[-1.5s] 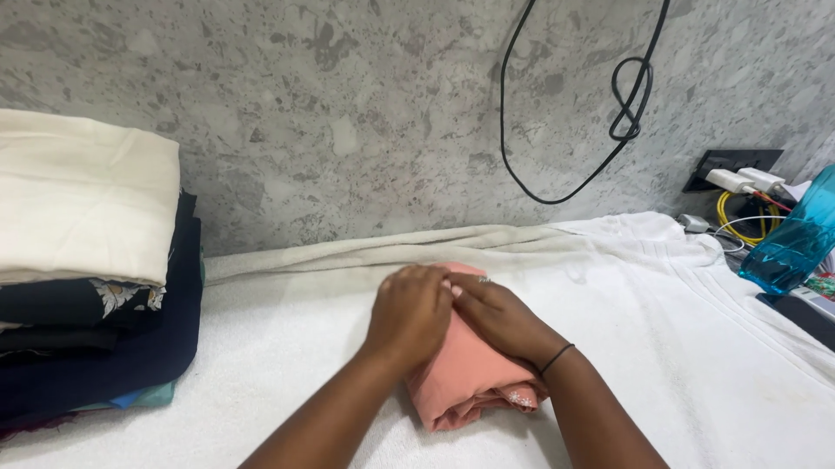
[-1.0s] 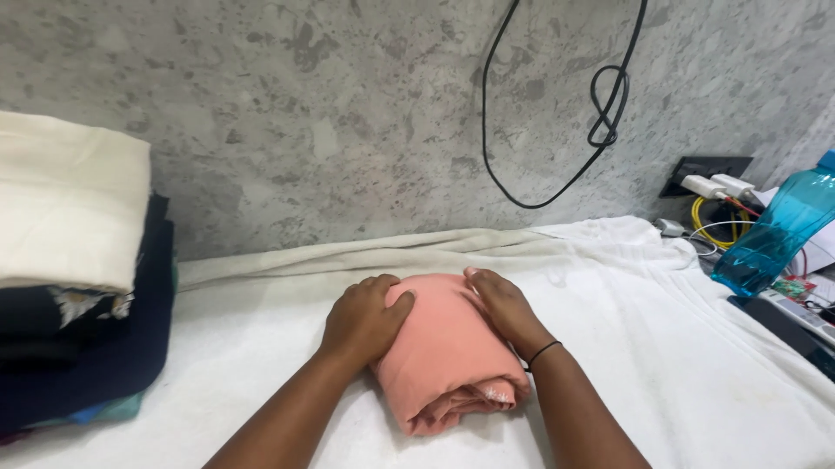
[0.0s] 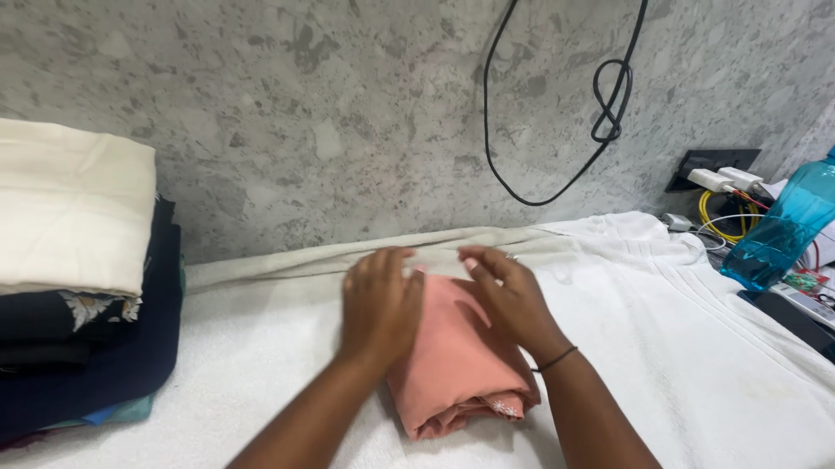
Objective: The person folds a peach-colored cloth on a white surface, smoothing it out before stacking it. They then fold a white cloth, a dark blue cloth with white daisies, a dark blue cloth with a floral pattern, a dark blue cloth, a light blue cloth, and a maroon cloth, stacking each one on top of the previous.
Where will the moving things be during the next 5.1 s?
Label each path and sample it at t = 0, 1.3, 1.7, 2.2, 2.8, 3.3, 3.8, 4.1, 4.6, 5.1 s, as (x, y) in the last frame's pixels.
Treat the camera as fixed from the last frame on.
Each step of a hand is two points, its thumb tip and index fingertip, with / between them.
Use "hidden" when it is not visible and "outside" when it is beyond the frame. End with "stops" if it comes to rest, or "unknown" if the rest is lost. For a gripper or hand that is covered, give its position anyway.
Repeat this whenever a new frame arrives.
left hand: (419, 269)/(407, 252) (454, 302)/(402, 279) (457, 310)/(430, 283) (456, 311)/(437, 269) (456, 316)/(439, 303) (455, 313)/(429, 275) (459, 314)/(430, 273) (459, 314)/(433, 273) (457, 316)/(433, 279) (457, 317)/(438, 281)
right hand: (474, 263)/(465, 251) (440, 309)/(464, 275) (437, 318)/(430, 282) (434, 315)/(428, 277) (441, 323)/(431, 262) (449, 318)/(472, 278) (453, 322)/(480, 283) (447, 323)/(446, 283) (439, 321)/(435, 279) (434, 322)/(432, 278)

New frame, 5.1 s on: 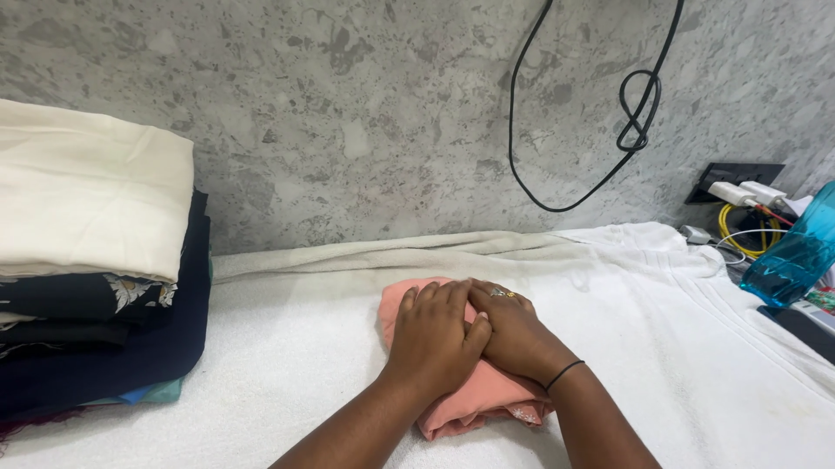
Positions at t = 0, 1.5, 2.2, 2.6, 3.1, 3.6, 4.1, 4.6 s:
left hand: (481, 318)/(462, 284) (479, 313)/(455, 288) (477, 319)/(420, 281) (475, 318)/(417, 289) (483, 314)/(428, 285) (486, 314)/(429, 287) (489, 316)/(439, 298) (482, 312)/(434, 285)
right hand: (458, 323)/(456, 280) (466, 316)/(462, 280) (466, 321)/(492, 289) (462, 321)/(471, 284) (461, 319)/(475, 283) (466, 319)/(491, 289) (464, 319)/(489, 287) (459, 313)/(482, 288)

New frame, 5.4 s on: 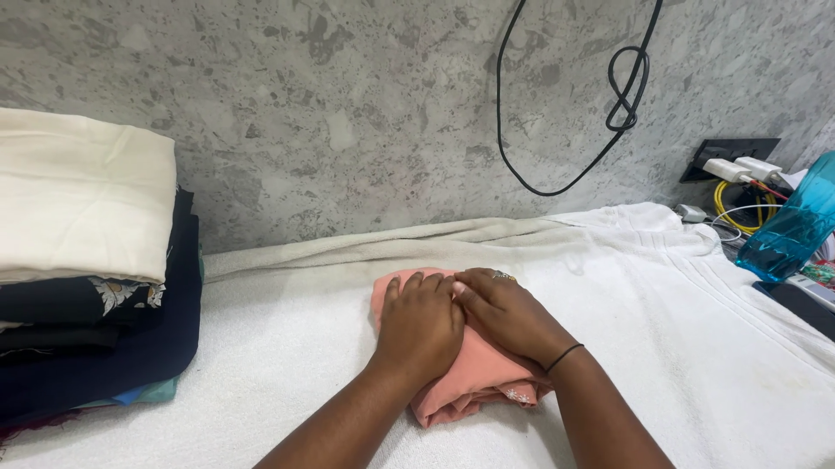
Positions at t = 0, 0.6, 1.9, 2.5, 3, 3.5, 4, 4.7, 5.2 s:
right hand: (459, 285)/(454, 285) (467, 293)/(456, 279) (466, 291)/(462, 279) (465, 295)/(459, 292) (466, 294)/(459, 295) (473, 301)/(472, 278) (467, 294)/(473, 276) stops

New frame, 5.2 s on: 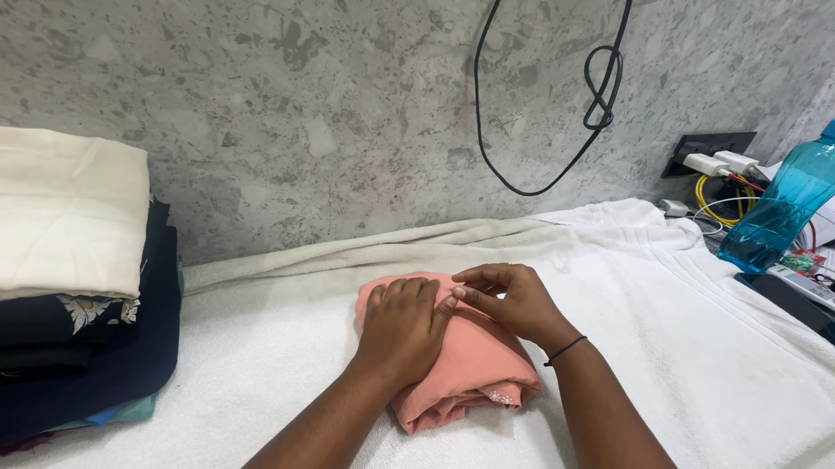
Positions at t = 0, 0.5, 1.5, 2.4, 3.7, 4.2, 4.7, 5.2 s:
peach folded cloth: (445, 349) (445, 349) (445, 349) (445, 349) (452, 345) (445, 344) (449, 339) (446, 287)
left hand: (451, 303)/(433, 286) (452, 304)/(432, 286) (453, 304)/(433, 286) (455, 305)/(431, 286) (397, 274)/(392, 280) (453, 303)/(436, 284) (401, 271)/(387, 342) (416, 276)/(417, 238)
right hand: (458, 294)/(458, 281) (459, 299)/(455, 283) (460, 298)/(455, 284) (457, 300)/(451, 286) (471, 273)/(474, 291) (460, 276)/(465, 263) (486, 276)/(481, 307) (496, 270)/(500, 256)

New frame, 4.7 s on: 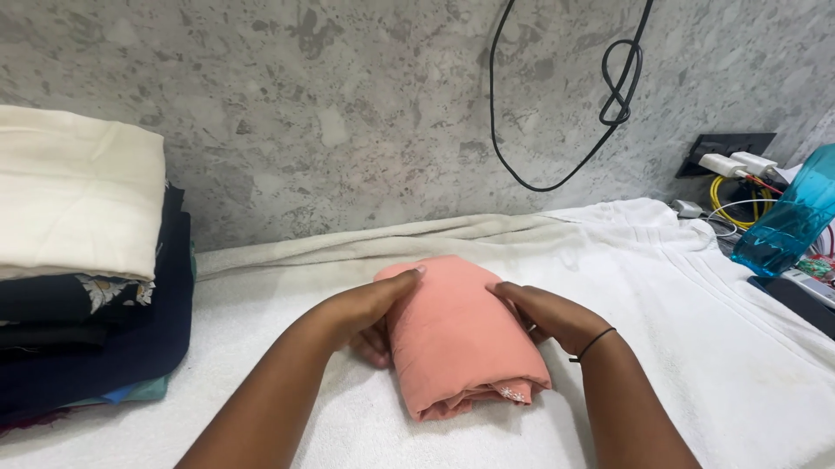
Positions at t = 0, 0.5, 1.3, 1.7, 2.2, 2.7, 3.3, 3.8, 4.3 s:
peach folded cloth: (461, 339) (463, 287) (461, 334) (477, 322) (450, 315) (466, 329) (433, 316) (454, 321) (516, 284)
left hand: (414, 268)/(397, 339) (432, 274)/(434, 236) (458, 306)/(403, 252) (489, 324)/(420, 250) (376, 238)/(420, 270) (411, 293)/(397, 279) (385, 267)/(365, 230) (412, 265)/(393, 326) (491, 273)/(492, 269)
right hand: (500, 277)/(493, 308) (512, 272)/(517, 258) (480, 263)/(478, 292) (465, 293)/(489, 252) (408, 364)/(399, 308) (520, 255)/(514, 296) (485, 322)/(495, 335) (502, 257)/(487, 283) (548, 266)/(539, 264)

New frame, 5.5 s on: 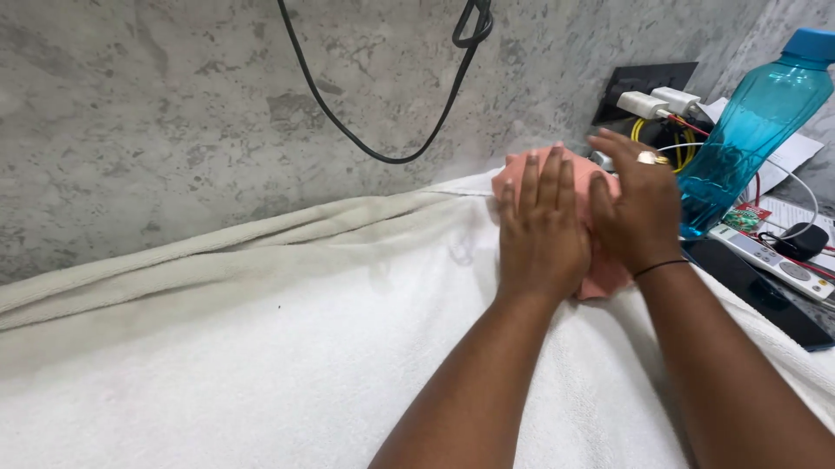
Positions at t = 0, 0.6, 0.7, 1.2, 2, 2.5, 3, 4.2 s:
peach folded cloth: (571, 219) (577, 211) (552, 206) stops
cream-white folded cloth: outside outside outside outside outside outside outside (189, 440)
left hand: (580, 215)/(563, 156) (508, 260)/(480, 226) (447, 276)/(435, 233) (40, 418)/(61, 349) unknown
right hand: (595, 177)/(593, 140) (543, 222)/(552, 179) (551, 229)/(547, 174) (203, 382)/(256, 304) unknown

